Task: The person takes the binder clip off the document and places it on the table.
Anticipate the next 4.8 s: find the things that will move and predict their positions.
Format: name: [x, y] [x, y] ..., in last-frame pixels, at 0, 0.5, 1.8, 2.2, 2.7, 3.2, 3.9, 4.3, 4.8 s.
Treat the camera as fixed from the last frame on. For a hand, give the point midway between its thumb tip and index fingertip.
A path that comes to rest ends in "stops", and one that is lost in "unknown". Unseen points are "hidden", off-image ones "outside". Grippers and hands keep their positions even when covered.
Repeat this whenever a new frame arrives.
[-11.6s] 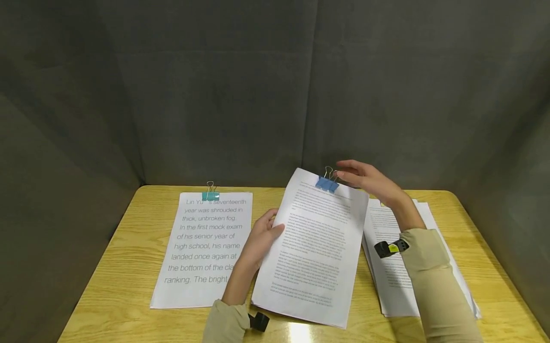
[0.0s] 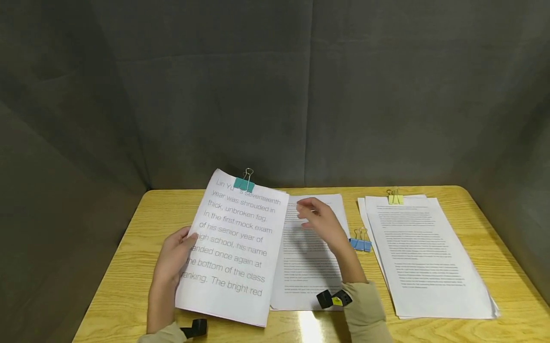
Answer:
large-print document: [236, 246] [258, 253] [270, 268] [271, 268] [270, 267] [264, 260] [236, 244] [216, 235] [214, 235]
teal binder clip: [244, 184] [274, 191] [305, 212] [307, 213] [318, 205] [326, 199] [316, 201] [302, 209] [288, 233]
left hand: [202, 227] [228, 227] [246, 236] [248, 237] [244, 236] [237, 234] [201, 226] [182, 225] [183, 223]
right hand: [297, 204] [315, 198] [313, 198] [313, 199] [322, 192] [333, 188] [321, 190] [306, 195] [294, 216]

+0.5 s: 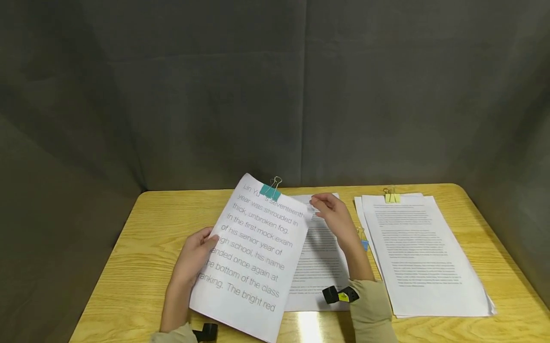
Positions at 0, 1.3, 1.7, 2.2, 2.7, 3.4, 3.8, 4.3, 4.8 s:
large-print document: [255, 254] [267, 269] [268, 269] [267, 268] [261, 261] [233, 245] [212, 237] [211, 236] [208, 239]
teal binder clip: [271, 191] [301, 212] [304, 213] [315, 205] [323, 199] [313, 201] [299, 209] [285, 232] [264, 260]
left hand: [224, 228] [243, 237] [245, 238] [241, 237] [233, 235] [197, 227] [178, 227] stops
right hand: [312, 198] [309, 198] [309, 199] [319, 192] [330, 187] [318, 189] [302, 195] [291, 216] [269, 244]

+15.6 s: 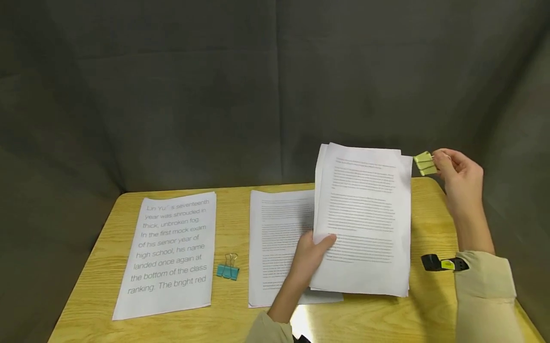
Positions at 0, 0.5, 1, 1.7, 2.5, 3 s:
uneven stack of small-print pages: [363, 220] [378, 234] [382, 245] [386, 245] [390, 244] [392, 243]
yellow binder clip: [426, 163] [432, 192] [422, 213] [425, 233] [437, 243] [440, 241]
left hand: [333, 232] [356, 237] [361, 243] [360, 242] [347, 238] [348, 239]
right hand: [426, 155] [430, 183] [419, 202] [420, 219] [434, 230] [437, 231]

